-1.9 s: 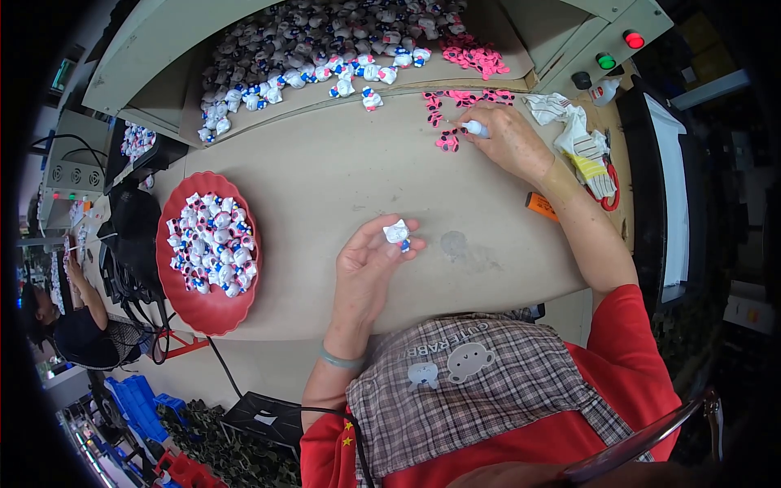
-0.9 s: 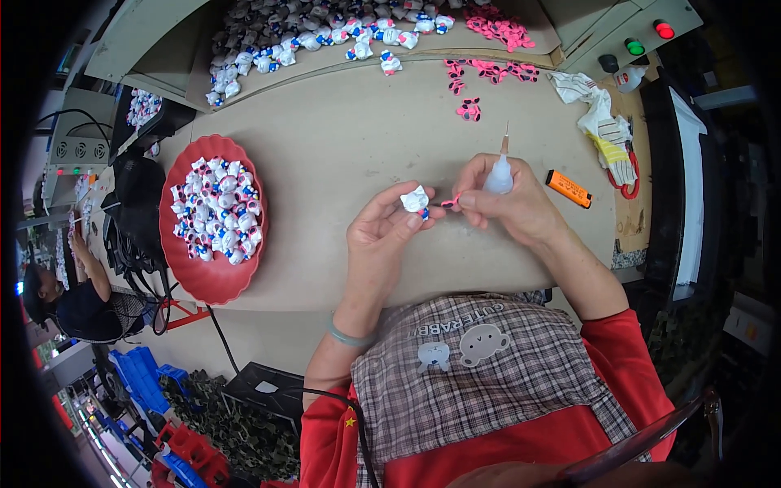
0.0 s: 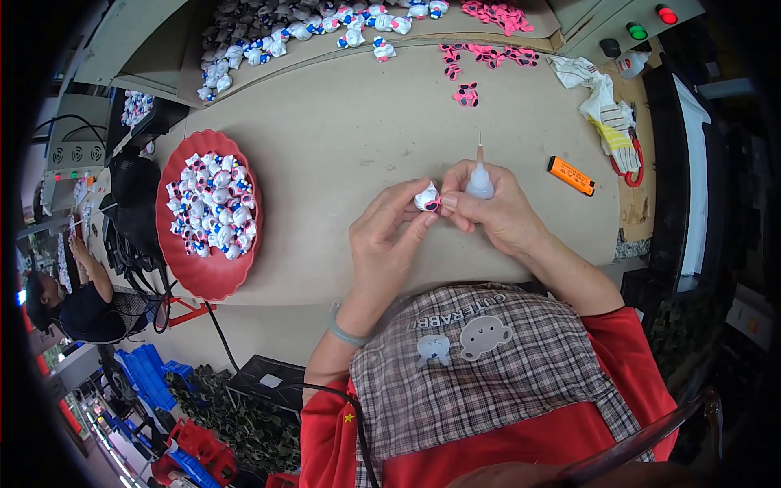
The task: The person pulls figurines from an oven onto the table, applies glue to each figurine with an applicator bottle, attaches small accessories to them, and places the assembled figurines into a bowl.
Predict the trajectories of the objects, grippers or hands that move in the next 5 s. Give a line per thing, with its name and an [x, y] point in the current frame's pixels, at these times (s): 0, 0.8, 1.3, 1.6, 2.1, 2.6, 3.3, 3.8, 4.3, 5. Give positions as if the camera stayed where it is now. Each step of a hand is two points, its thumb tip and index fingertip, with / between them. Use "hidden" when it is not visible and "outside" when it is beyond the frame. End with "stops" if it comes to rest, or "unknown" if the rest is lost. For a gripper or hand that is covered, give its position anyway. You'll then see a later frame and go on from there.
glue applicator bottle: [480, 182] [477, 198] [477, 195] [496, 182] [498, 180] [509, 177] [498, 171] [498, 175] [504, 155] [497, 185]
white and blue cat figurine: [427, 198] [426, 204] [421, 207] [404, 210] [387, 208] [225, 202] [212, 268] stops
white and blue cat figurine: [383, 49] [383, 49] [383, 49] [383, 49] [383, 49] [383, 49] [381, 46] [400, 109] [408, 196] [405, 198]
tiny pink sunglasses: [433, 204] [427, 213] [423, 216] [404, 213] hidden hidden hidden hidden hidden hidden
left hand: [432, 215]/[426, 181] [428, 214]/[428, 188] [420, 218]/[424, 189] [382, 209]/[404, 187] [370, 203]/[388, 188] [238, 203]/[224, 184] [388, 59]/[378, 41] [403, 114]/[397, 98] [401, 198]/[411, 170] [410, 211]/[403, 177]
right hand: [446, 198]/[448, 195] [440, 206]/[453, 203] [439, 207]/[453, 200] [460, 193]/[470, 190] [463, 185]/[471, 188] [475, 184]/[483, 183] [474, 186]/[471, 150] [494, 176]/[485, 149] [499, 159]/[499, 129] [501, 186]/[501, 149]

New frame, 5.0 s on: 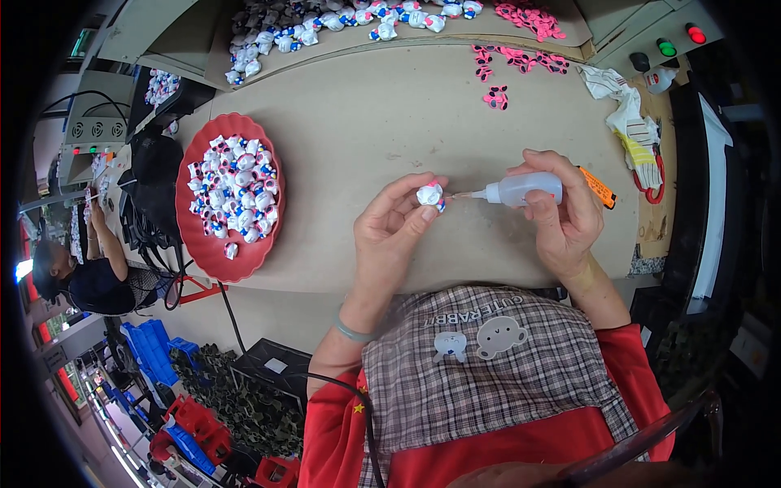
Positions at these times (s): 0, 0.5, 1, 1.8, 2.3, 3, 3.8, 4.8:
glue applicator bottle: [522, 190] [517, 192] [511, 193] [518, 193] [518, 192] [549, 151] [521, 104] [508, 190]
white and blue cat figurine: [431, 195] [432, 197] [435, 198] [433, 198] [429, 198] [433, 195] [440, 194] [454, 193]
tiny pink sunglasses: hidden hidden hidden hidden hidden hidden [496, 101] [461, 202]
left hand: [434, 209]/[430, 175] [437, 211]/[430, 176] [437, 208]/[433, 175] [431, 206]/[433, 177] [427, 207]/[429, 178] [429, 205]/[434, 178] [435, 204]/[442, 177] [449, 206]/[450, 177]
right hand: [526, 192]/[529, 154] [515, 197]/[523, 158] [507, 200]/[517, 161] [515, 198]/[524, 160] [517, 195]/[525, 159] [547, 156]/[549, 125] [521, 109]/[512, 93] [477, 207]/[479, 201]

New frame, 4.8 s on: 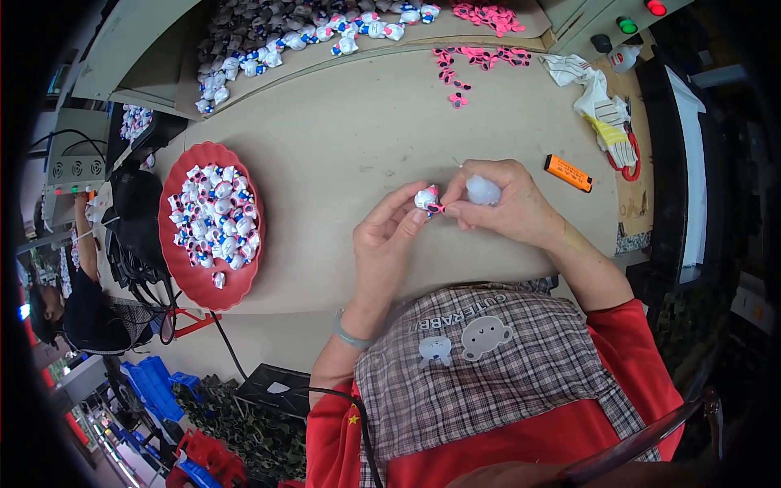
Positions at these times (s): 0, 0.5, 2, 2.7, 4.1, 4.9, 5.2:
glue applicator bottle: [481, 189] [474, 193] [492, 172] [490, 173] [493, 169] [496, 189] [492, 189]
white and blue cat figurine: [427, 199] [431, 205] [405, 198] [240, 213] hidden hidden hidden
white and blue cat figurine: [345, 46] [345, 46] [345, 46] [345, 46] [403, 190] [406, 203] [405, 202]
tiny pink sunglasses: [436, 207] [436, 211] [407, 202] hidden hidden hidden hidden
left hand: [424, 212]/[422, 184] [428, 217]/[428, 190] [392, 201]/[399, 171] [250, 218]/[232, 193] [397, 199]/[401, 165] [413, 215]/[403, 187] [412, 213]/[402, 186]
right hand: [452, 210]/[453, 204] [447, 211]/[454, 207] [456, 185]/[463, 180] [462, 182]/[468, 180] [480, 176]/[479, 150] [490, 190]/[496, 152] [484, 191]/[492, 153]

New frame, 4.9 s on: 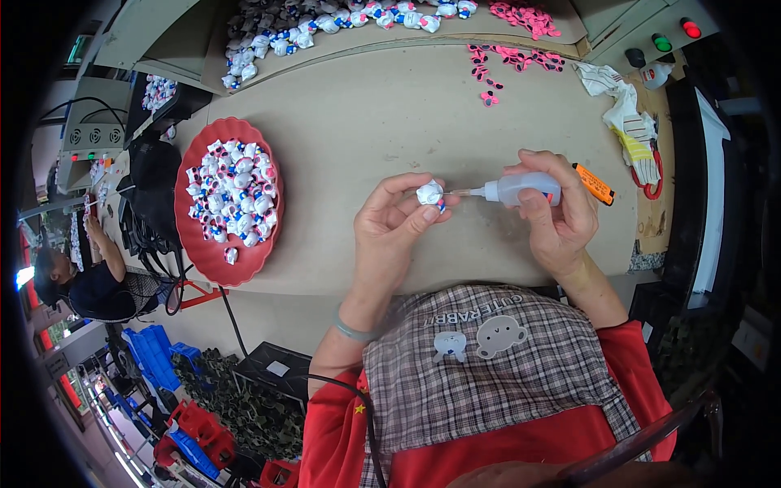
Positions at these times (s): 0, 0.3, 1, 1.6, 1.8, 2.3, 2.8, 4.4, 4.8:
glue applicator bottle: [522, 190] [518, 190] [513, 193] [512, 195] [512, 194] [513, 195] [515, 196] [500, 101] [504, 101]
right hand: [517, 191]/[525, 153] [511, 191]/[521, 154] [504, 195]/[518, 158] stops

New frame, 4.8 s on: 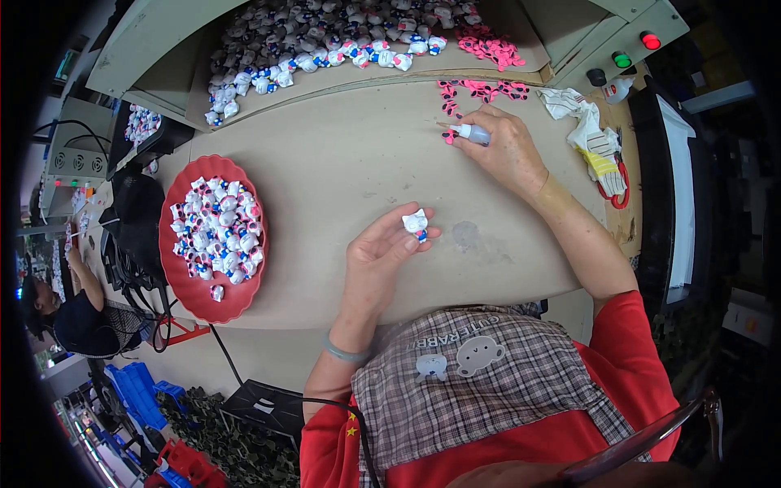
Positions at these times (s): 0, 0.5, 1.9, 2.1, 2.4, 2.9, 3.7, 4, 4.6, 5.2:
glue applicator bottle: [472, 133] [480, 139] [422, 160] [426, 157] [463, 154] [471, 213] [462, 229] [461, 231] [469, 218] [484, 215]
white and blue cat figurine: [416, 223] [415, 224] [417, 227] [416, 227] [414, 227] [418, 225] [424, 228] [422, 230] [414, 234] [394, 241]
tiny pink sunglasses: [449, 137] [450, 137] [403, 157] [407, 156] [426, 175] [428, 232] [431, 232] [428, 235] [417, 238] hidden
right hand: [464, 140]/[466, 127] [462, 147]/[465, 142] [423, 162]/[417, 153] [424, 159]/[420, 150] [438, 170]/[434, 171] [443, 227]/[437, 224] [444, 231]/[448, 221] [442, 235]/[449, 219] [436, 227]/[441, 216] [454, 221]/[457, 217]

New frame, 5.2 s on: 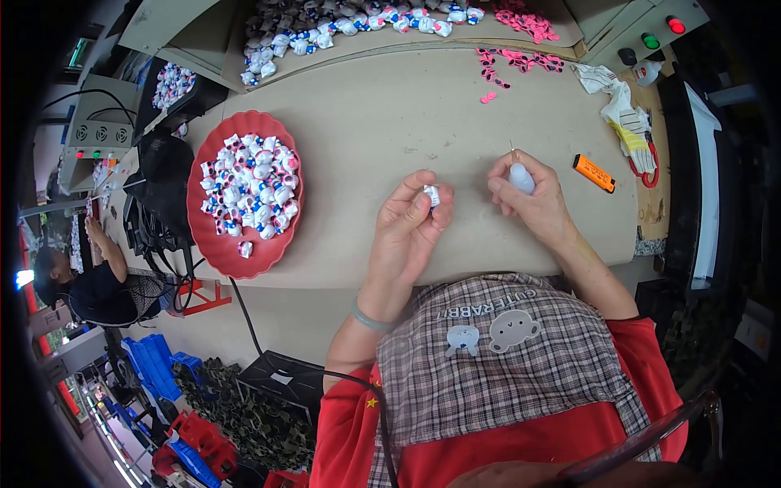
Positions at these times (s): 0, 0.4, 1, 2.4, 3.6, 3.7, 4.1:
glue applicator bottle: [521, 178] [517, 179] [539, 172] [510, 199] stops
white and blue cat figurine: [432, 196] [416, 193] hidden hidden hidden hidden hidden
bunch of white and blue figurines: hidden hidden hidden [449, 25] [392, 86] stops
left hand: [422, 197]/[433, 176] [410, 196]/[414, 167] [360, 165]/[366, 129] outside outside outside [259, 47]/[258, 28]
right hand: [491, 182]/[494, 179] [489, 184]/[493, 183] [515, 174]/[518, 171] [490, 200]/[491, 191] stops

